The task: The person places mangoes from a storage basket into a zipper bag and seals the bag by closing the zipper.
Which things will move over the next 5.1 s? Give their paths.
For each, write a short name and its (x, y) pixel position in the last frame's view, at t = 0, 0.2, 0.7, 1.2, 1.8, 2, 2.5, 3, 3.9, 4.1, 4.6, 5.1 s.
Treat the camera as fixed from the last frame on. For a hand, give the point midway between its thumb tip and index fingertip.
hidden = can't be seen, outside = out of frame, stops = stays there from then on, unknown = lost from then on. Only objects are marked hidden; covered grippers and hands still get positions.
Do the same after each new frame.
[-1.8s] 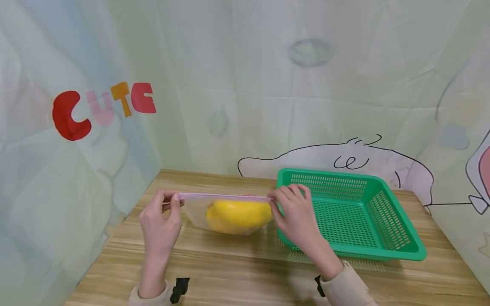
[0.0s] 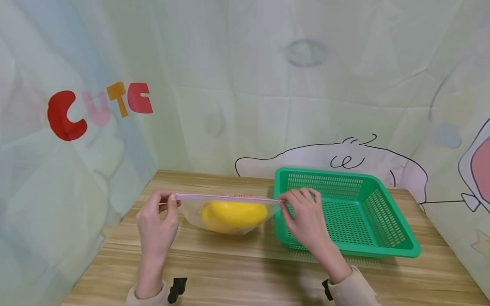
left hand: (166, 195) (167, 195) (169, 195) (173, 196) (174, 201) (175, 204) (173, 210) (174, 214) (186, 202) (189, 202) (199, 205) (201, 204)
right hand: (270, 201) (271, 201) (274, 202) (262, 211) (234, 218) (227, 212) (222, 215) (221, 220) (222, 220) (224, 221) (226, 223) (227, 224)

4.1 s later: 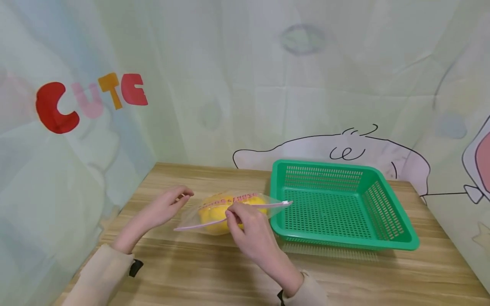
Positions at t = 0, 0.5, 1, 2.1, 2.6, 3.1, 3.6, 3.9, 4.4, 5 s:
clear zipper bag of mangoes: (230, 213) (230, 213) (230, 213) (223, 212) (219, 211) (216, 208) (214, 209) (213, 209) stops
left hand: (184, 195) (195, 198) (198, 198) (188, 205) (180, 209) (174, 215) (173, 222) (173, 227) (173, 242) (172, 245)
right hand: (218, 214) (220, 217) (221, 218) (225, 216) (225, 212) (226, 209) (226, 206) (225, 205) (228, 201) (230, 191)

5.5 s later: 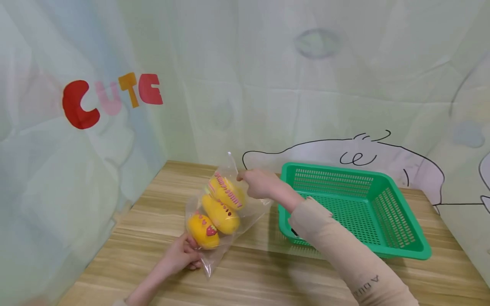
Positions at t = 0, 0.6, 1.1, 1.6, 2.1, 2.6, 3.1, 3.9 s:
left hand: (191, 250) (184, 233) (172, 210) (180, 203) (179, 210) (180, 220) (182, 225) (193, 225)
right hand: (236, 184) (236, 177) (238, 176) (240, 179) (234, 178) (235, 183) (235, 191) (240, 193)

